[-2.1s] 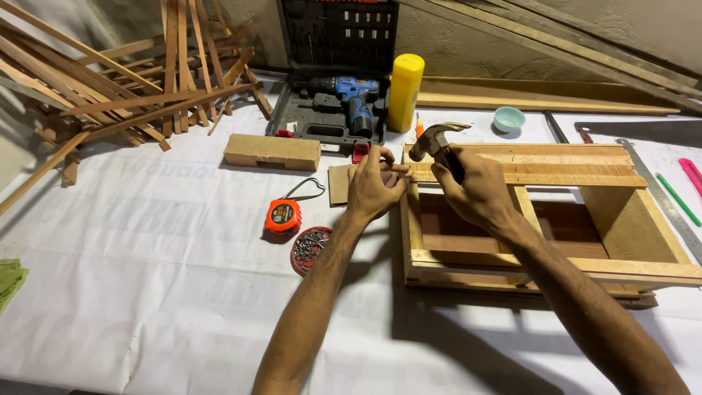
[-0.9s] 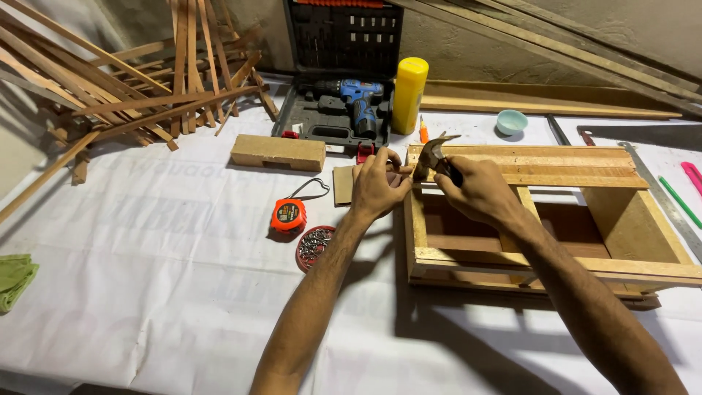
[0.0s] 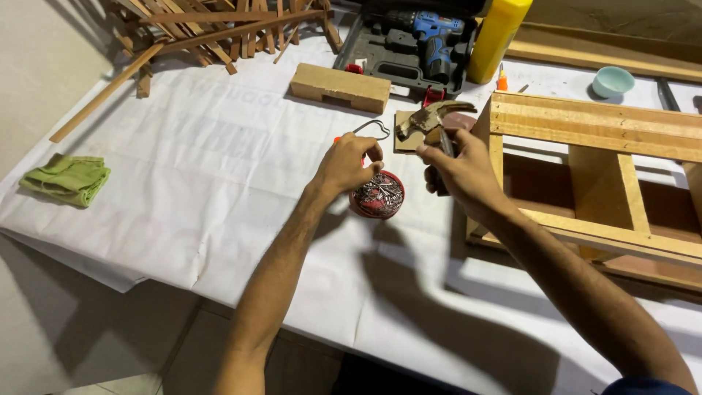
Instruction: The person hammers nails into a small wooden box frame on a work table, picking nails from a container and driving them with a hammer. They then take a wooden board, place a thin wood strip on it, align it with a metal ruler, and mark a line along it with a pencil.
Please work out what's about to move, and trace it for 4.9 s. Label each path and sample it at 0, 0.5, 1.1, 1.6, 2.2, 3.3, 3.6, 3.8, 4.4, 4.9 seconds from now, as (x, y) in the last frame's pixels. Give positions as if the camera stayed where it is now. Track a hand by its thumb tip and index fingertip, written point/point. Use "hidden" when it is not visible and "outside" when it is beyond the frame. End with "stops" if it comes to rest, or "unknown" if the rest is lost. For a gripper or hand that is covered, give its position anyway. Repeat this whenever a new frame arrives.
claw hammer: (434, 134) (417, 166) (419, 170) (421, 166) (539, 128) outside outside outside outside outside
small metal nail: hidden hidden hidden (398, 170) (499, 153) outside outside outside outside outside
left hand: (380, 166)/(377, 161) (387, 197)/(387, 192) (397, 198)/(397, 189) (397, 171)/(397, 163) (486, 161)/(493, 149) outside outside outside outside outside
right hand: (422, 148)/(432, 147) (400, 180)/(414, 170) (406, 185)/(419, 175) (404, 179)/(419, 163) (515, 151)/(532, 129) outside outside outside outside outside

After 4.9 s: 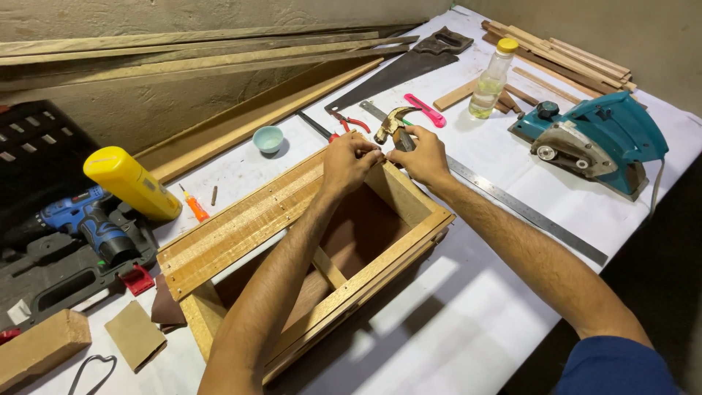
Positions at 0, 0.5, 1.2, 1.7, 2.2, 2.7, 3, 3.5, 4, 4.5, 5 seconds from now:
claw hammer: (399, 131) (405, 127) (398, 136) (399, 127) (398, 122) (393, 130) (392, 129) (385, 137) (384, 136) (415, 143) (412, 154)
left hand: (380, 154)/(379, 152) (379, 155)/(376, 152) (379, 157)/(377, 154) (366, 156)/(372, 148) (343, 146)/(350, 138) (343, 145)/(352, 139) (344, 145)/(353, 139) (347, 146)/(355, 140) (359, 143)/(362, 141) (382, 150)/(374, 149) (404, 156)/(395, 152)
right hand: (389, 155)/(405, 130) (398, 148)/(404, 132) (396, 151)/(403, 140) (397, 144)/(403, 138) (392, 137)/(405, 138) (393, 146)/(399, 139) (391, 146)/(399, 140) (387, 152)/(399, 149) (387, 151)/(398, 150) (409, 161)/(415, 148) (407, 167)/(410, 160)

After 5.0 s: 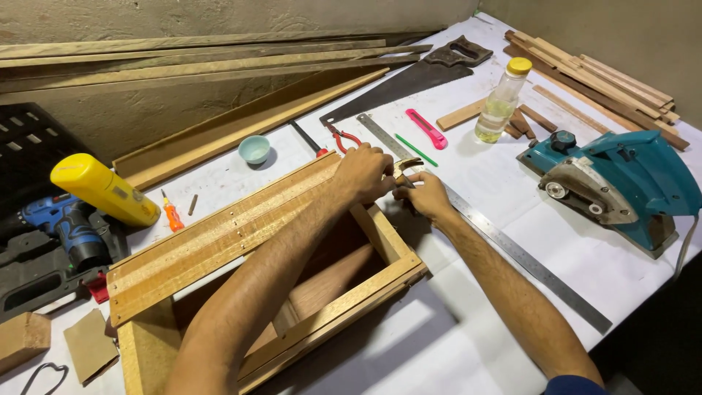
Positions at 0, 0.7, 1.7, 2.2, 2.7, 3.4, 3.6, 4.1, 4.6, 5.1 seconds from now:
claw hammer: (404, 178) (400, 187) (393, 187) stops
wooden box frame: (269, 283) (269, 283) (269, 283) (268, 284) (233, 279) outside outside outside outside outside
left hand: (391, 182)/(382, 177) (384, 181)/(377, 178) (271, 249)/(252, 256) (248, 366)/(236, 376) (188, 388)/outside outside outside outside outside outside
right hand: (396, 192)/(401, 183) (397, 203)/(400, 197) (303, 258)/(311, 244) (247, 313)/(267, 283) (228, 291)/(242, 274) outside outside outside outside outside

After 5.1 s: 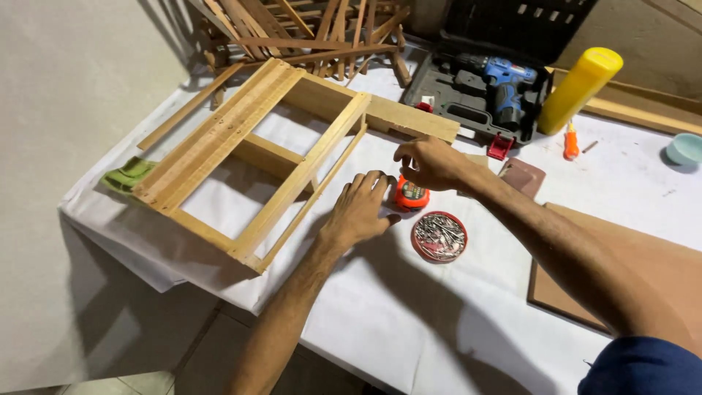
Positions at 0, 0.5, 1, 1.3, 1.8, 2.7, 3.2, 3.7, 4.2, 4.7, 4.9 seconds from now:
orange tape measure: (411, 193) (414, 196) (513, 184) (607, 189) (641, 176) (650, 169) stops
round red container of nails: (439, 236) (439, 236) (439, 236) (439, 236) (439, 236) (439, 236) (445, 236) (480, 224) (604, 246) outside outside
left hand: (395, 222)/(387, 183) (414, 217)/(419, 175) (510, 203)/(522, 162) (576, 188)/(598, 165) (606, 168)/(612, 152) (527, 194)/(525, 174) (443, 273)/(458, 204) (468, 255)/(495, 189) (579, 271)/(637, 216) (698, 268)/outside outside
right hand: (408, 169)/(400, 159) (422, 221)/(422, 177) (511, 214)/(521, 164) (606, 211)/(629, 168) (639, 194)/(661, 159) (537, 214)/(538, 192) (472, 229)/(465, 219) (505, 221)/(501, 212) (642, 250)/(632, 238) outside outside

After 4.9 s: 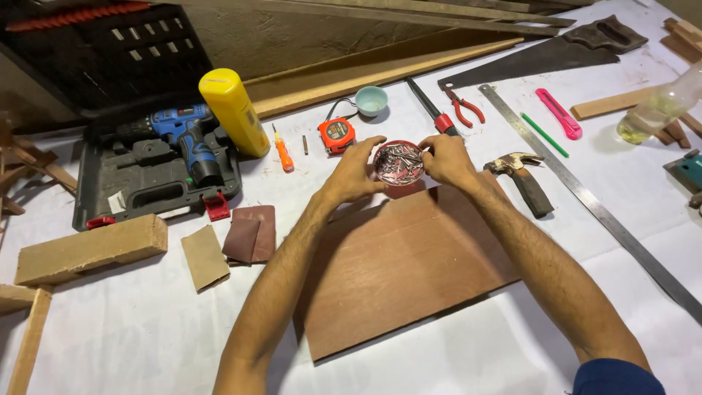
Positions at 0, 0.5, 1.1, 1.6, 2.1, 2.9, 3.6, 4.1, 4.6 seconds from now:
round red container of nails: (398, 163) (401, 147) stops
left hand: (388, 190)/(382, 138) (383, 151)/(376, 147) (417, 137)/(407, 132) (606, 135)/(592, 131) outside outside outside outside outside
right hand: (425, 155)/(422, 149) (434, 135)/(432, 133) (457, 138)/(453, 132) (638, 145)/(637, 144) outside outside outside outside outside

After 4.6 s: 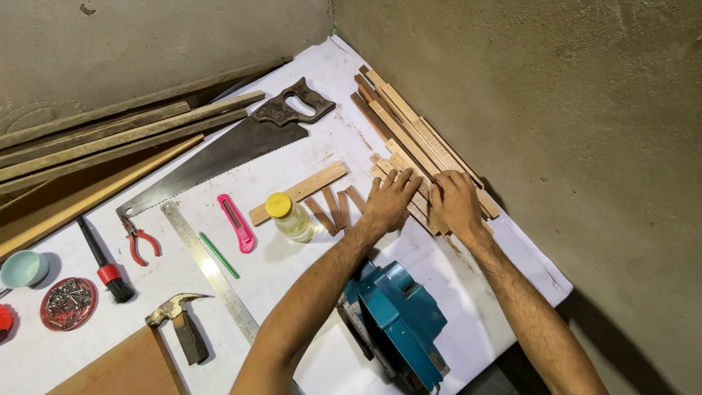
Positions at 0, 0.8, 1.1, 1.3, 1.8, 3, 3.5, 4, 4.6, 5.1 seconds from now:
long thin wood strip: (408, 129) (420, 127) (422, 131) (396, 115) (185, 251) outside outside outside outside outside
folded dark brown sandpaper: outside outside outside outside outside outside outside outside (73, 375) (117, 332)
left hand: (405, 213)/(420, 177) (396, 212)/(419, 183) (406, 208)/(415, 181) (404, 176)/(407, 158) (262, 262)/(253, 250) outside outside outside outside outside/(57, 386)
right hand: (433, 187)/(437, 178) (444, 196)/(451, 176) (456, 168)/(459, 171) (434, 153)/(441, 156) (281, 267)/(283, 242) outside outside outside outside (100, 388)/(72, 374)

